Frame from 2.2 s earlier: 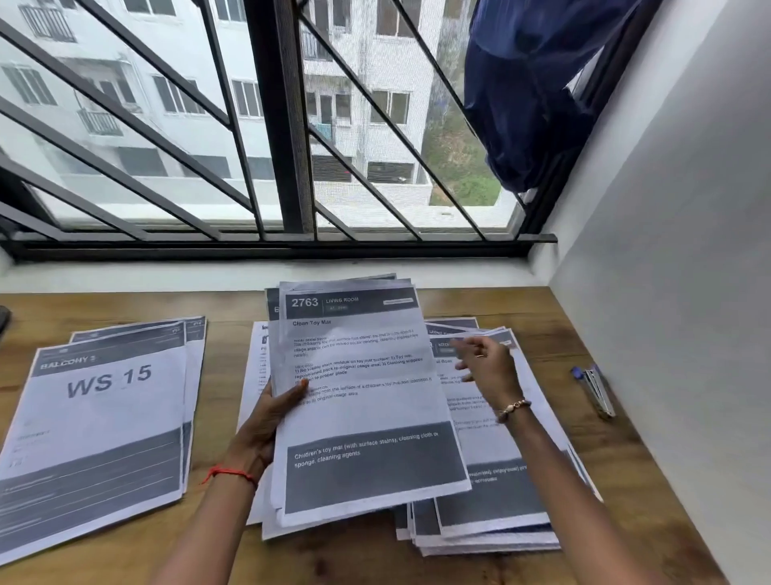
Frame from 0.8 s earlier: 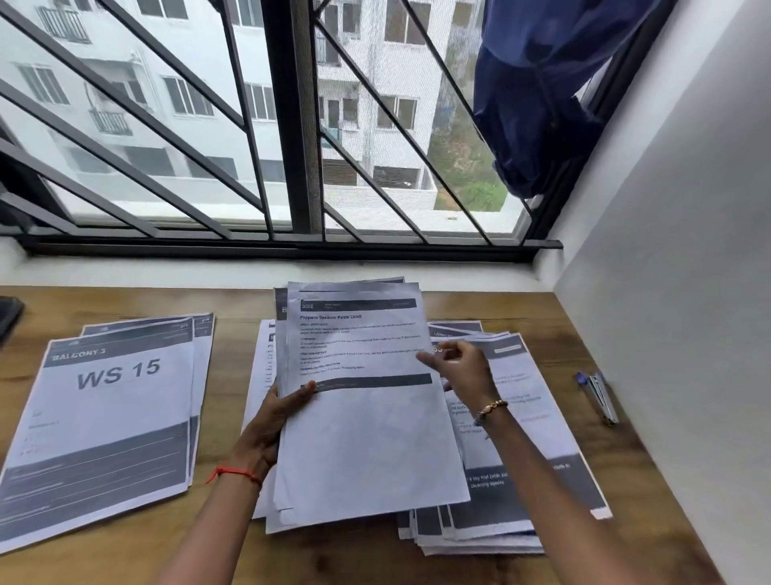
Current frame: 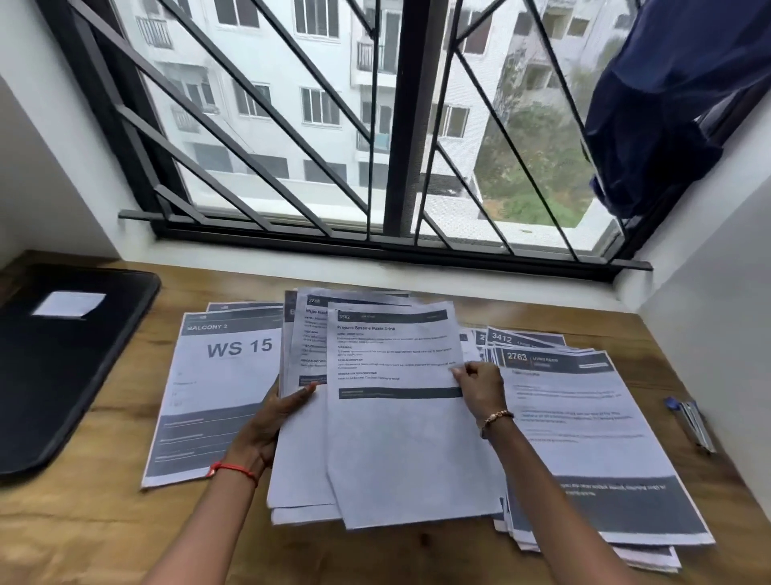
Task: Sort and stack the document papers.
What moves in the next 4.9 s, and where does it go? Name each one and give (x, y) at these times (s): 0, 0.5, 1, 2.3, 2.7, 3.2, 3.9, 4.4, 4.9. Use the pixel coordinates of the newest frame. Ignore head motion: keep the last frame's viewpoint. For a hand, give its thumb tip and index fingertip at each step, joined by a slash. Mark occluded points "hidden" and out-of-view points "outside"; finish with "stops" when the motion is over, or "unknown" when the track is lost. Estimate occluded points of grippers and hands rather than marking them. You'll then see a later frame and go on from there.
bundle of mixed printed papers: (311, 404) (271, 407) (265, 401) (255, 384) (244, 382) (220, 395) (140, 384) (190, 395) (166, 407)
text sheet with thin dark bands: (407, 413) (422, 434) (415, 417) hidden hidden hidden hidden hidden hidden
text sheet with thin dark bands: (308, 404) (278, 402) (273, 394) (422, 419) (435, 420) stops
WS 11 kitchen sheet: hidden hidden hidden (211, 384) (203, 379) (233, 377) (294, 396) (257, 425) (257, 425)
WS 13 balcony sheet: hidden hidden hidden hidden hidden (185, 364) (154, 379) (203, 390) (243, 367)
left hand: (325, 385)/(326, 367) (242, 393)/(252, 377) (216, 390)/(230, 370) (206, 367)/(217, 351) (194, 368)/(221, 355) (195, 378)/(208, 374) (79, 387)/(91, 371) (139, 392)/(149, 370) (133, 392)/(151, 377)
right hand: (452, 369)/(453, 382) (467, 392)/(467, 399) (411, 353)/(428, 352) (452, 377)/(464, 374) (305, 350)/(326, 334) (331, 351)/(332, 349) (363, 366)/(361, 361) (241, 349)/(269, 338) (293, 352)/(290, 366)

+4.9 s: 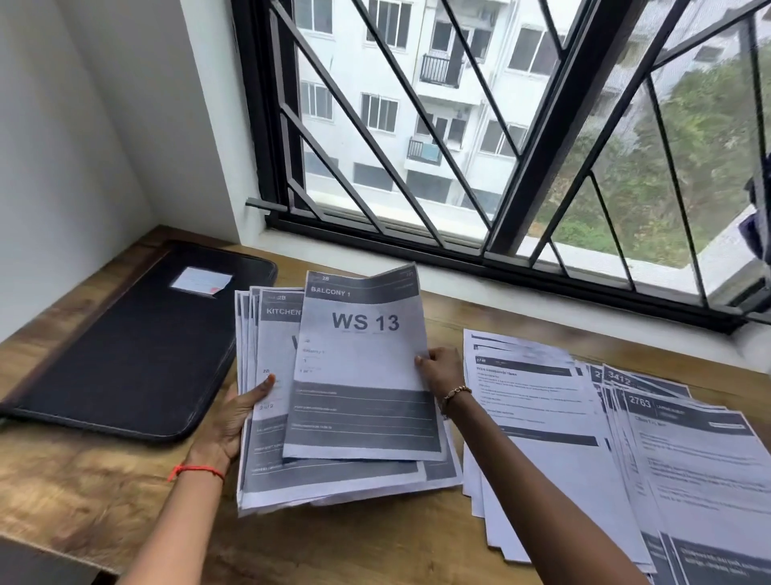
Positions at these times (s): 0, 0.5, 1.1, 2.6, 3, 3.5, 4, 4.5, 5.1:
bundle of mixed printed papers: (307, 398) (288, 379) (290, 362) (289, 362) (312, 379) (279, 387) (281, 367) (309, 377) (279, 364)
WS 13 balcony sheet: (364, 368) (422, 386) (390, 410) (328, 470) hidden hidden hidden hidden hidden
WS 12 kitchen sheet: (275, 392) (293, 376) (295, 362) (407, 400) (415, 415) hidden hidden hidden hidden
WS 08 bedroom sheet: hidden hidden hidden (293, 362) (316, 378) (375, 375) (400, 403) (416, 420) hidden
WS 18 living room sheet: hidden hidden hidden hidden hidden (270, 385) (285, 369) (313, 379) (424, 387)
left hand: (289, 380)/(289, 365) (233, 377)/(241, 360) (233, 359)/(243, 343) (231, 356)/(242, 340) (261, 364)/(271, 347) (262, 371)/(268, 350) (220, 362)/(228, 345) (246, 364)/(257, 347) (227, 358)/(236, 343)
right hand: (417, 361)/(413, 374) (463, 374)/(466, 375) (399, 400)/(438, 346) (463, 381)/(461, 372) (381, 338)/(390, 342) (427, 355)/(426, 358) (444, 378)/(448, 369) (366, 346)/(380, 338) (471, 370)/(469, 369)

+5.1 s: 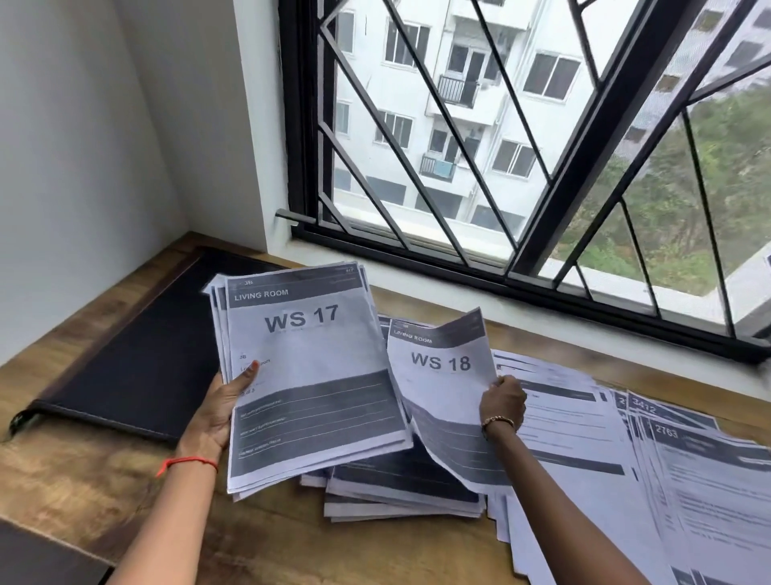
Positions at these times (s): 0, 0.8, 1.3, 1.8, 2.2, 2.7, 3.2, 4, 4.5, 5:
bundle of mixed printed papers: (307, 374) (307, 352) (339, 384) (299, 390) (316, 372) (342, 384) (343, 389) (322, 371) (340, 380) (302, 385)
WS 18 living room sheet: (448, 404) (413, 419) (449, 447) hidden hidden hidden hidden hidden hidden hidden
WS 17 living room sheet: (311, 372) (311, 353) (347, 388) (390, 383) (436, 421) (472, 457) (472, 457) hidden hidden hidden
WS 10 washroom sheet: hidden hidden hidden (291, 398) (326, 381) (357, 390) (386, 392) (438, 417) (471, 456) (471, 456)
WS 16 living room sheet: hidden hidden hidden hidden hidden hidden hidden (328, 372) (345, 379) (384, 378)
left hand: (258, 365)/(267, 351) (252, 350)/(263, 335) (292, 370)/(299, 354) (289, 372)/(297, 356) (266, 362)/(274, 348) (292, 367)/(300, 352) (296, 362)/(307, 351) (266, 357)/(275, 344) (287, 358)/(297, 344) (292, 363)/(309, 350)
right hand: (496, 389)/(493, 389) (387, 428)/(390, 407) (394, 354)/(402, 355) (444, 363)/(437, 378) (482, 400)/(481, 396) (426, 349)/(427, 355) (430, 364)/(434, 361) (486, 391)/(480, 388) (425, 341)/(431, 342) (439, 353)/(432, 361)

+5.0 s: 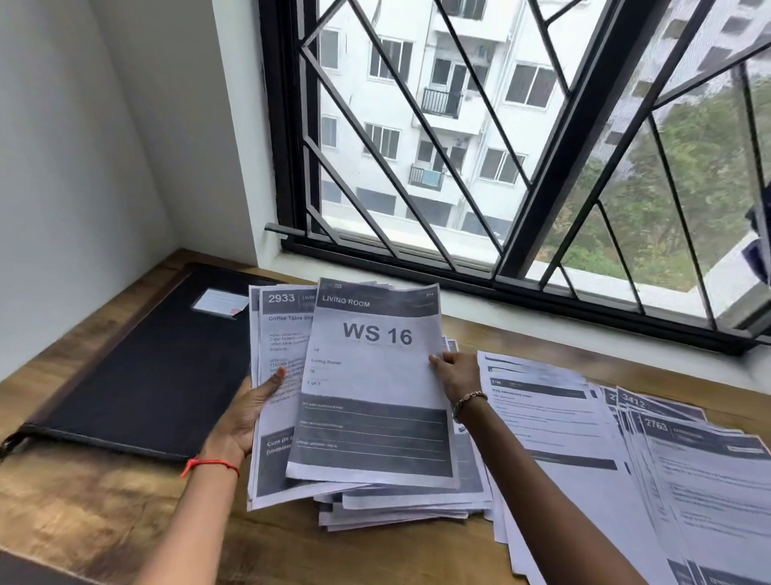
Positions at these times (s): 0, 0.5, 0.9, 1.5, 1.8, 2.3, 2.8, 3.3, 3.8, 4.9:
bundle of mixed printed papers: (295, 396) (316, 380) (335, 392) (356, 405) (396, 422) (479, 446) (601, 476) (595, 483) (493, 434) (512, 429)
WS 16 living room sheet: (376, 384) (432, 421) stops
sheet numbered 2933: (283, 392) (320, 380) (340, 392) (390, 398) (440, 421) (559, 475) (759, 556) outside stops
text sheet with thin dark bands: hidden hidden hidden hidden hidden (475, 450) (611, 482) (606, 493) (611, 486) (636, 528)
text sheet with thin dark bands: hidden hidden hidden hidden hidden hidden hidden hidden (496, 434) (547, 432)
left hand: (285, 374)/(301, 360) (261, 371)/(272, 356) (283, 375)/(296, 360) (315, 381)/(331, 373) (371, 388)/(378, 373) (475, 417)/(483, 403) (560, 439)/(563, 422) (556, 445)/(557, 429) (463, 401)/(467, 392) (481, 386)/(491, 382)
right hand: (430, 357)/(424, 365) (480, 390)/(479, 389) (428, 348)/(430, 357) (438, 367)/(442, 361) (495, 395)/(494, 412) (635, 465)/(651, 478) outside (650, 471)/(658, 460) (672, 463)/(664, 464) (592, 429)/(610, 435)

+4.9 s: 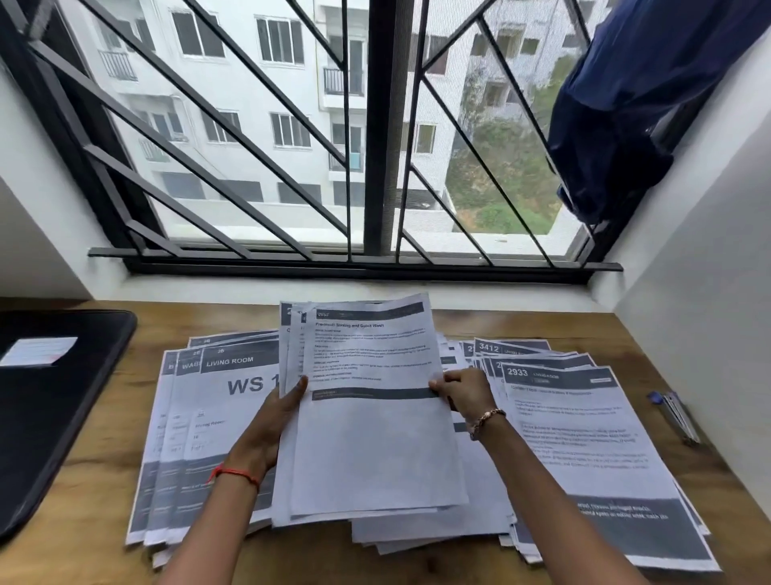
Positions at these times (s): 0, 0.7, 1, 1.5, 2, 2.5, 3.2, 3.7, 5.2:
bundle of mixed printed papers: (349, 410) (301, 375) (325, 393) (331, 398) (306, 374) (337, 383) (409, 401) (441, 416) (556, 456)
text sheet with thin dark bands: (376, 405) (431, 434) (433, 443) (433, 443) (433, 443) hidden hidden hidden hidden
text sheet with thin dark bands: hidden (303, 375) (332, 392) (381, 397) (446, 419) (403, 435) stops
stack of numbered sheets: (588, 452) (588, 452) (588, 452) (588, 452) (588, 452) (588, 452) (588, 452) (588, 452) (555, 465)
left hand: (311, 376)/(326, 368) (248, 366)/(260, 355) (279, 372)/(288, 361) (315, 368)/(318, 362) (260, 363)/(268, 358) (302, 374)/(302, 355) (347, 370)/(350, 363) (409, 375)/(398, 366) (499, 409)/(476, 401)
right hand: (430, 388)/(435, 392) (477, 405)/(477, 400) (431, 368)/(437, 374) (429, 369)/(438, 383) (484, 390)/(474, 393) (434, 344)/(429, 364) (511, 383)/(508, 387) (511, 399)/(502, 391) (577, 416)/(592, 416)

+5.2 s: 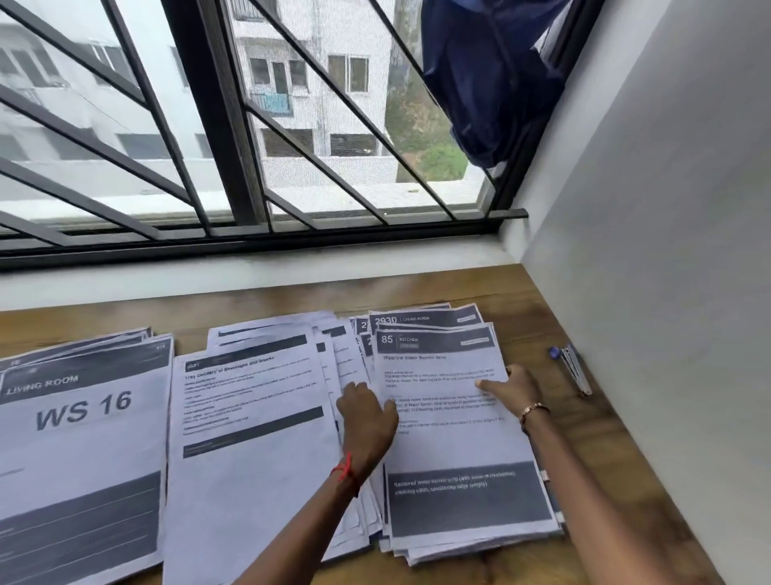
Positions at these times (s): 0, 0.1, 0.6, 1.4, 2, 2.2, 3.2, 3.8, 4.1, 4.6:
bundle of mixed printed papers: (455, 428) (444, 430) (468, 419) (470, 409) (504, 338) (511, 321) (463, 325) (460, 319) (454, 314) (426, 319)
stack of numbered sheets: (455, 437) (447, 435) (468, 426) (469, 411) (497, 332) (506, 309) (460, 324) (457, 318) (452, 313) (423, 318)
left hand: (387, 393)/(366, 386) (386, 392)/(368, 387) (399, 393)/(384, 375) (395, 424)/(378, 390) (406, 405)/(378, 362) (432, 338)/(387, 283) (431, 341)/(402, 327) (435, 345)/(427, 327) (422, 329)/(414, 307) (409, 336)/(400, 322)
right hand: (474, 384)/(492, 380) (465, 383)/(484, 379) (496, 384)/(500, 386) (499, 387)/(507, 379) (544, 334)/(553, 310) (551, 323)/(563, 299) (491, 337)/(498, 336) (496, 332)/(505, 324) (502, 310)/(505, 300) (486, 346)/(488, 339)

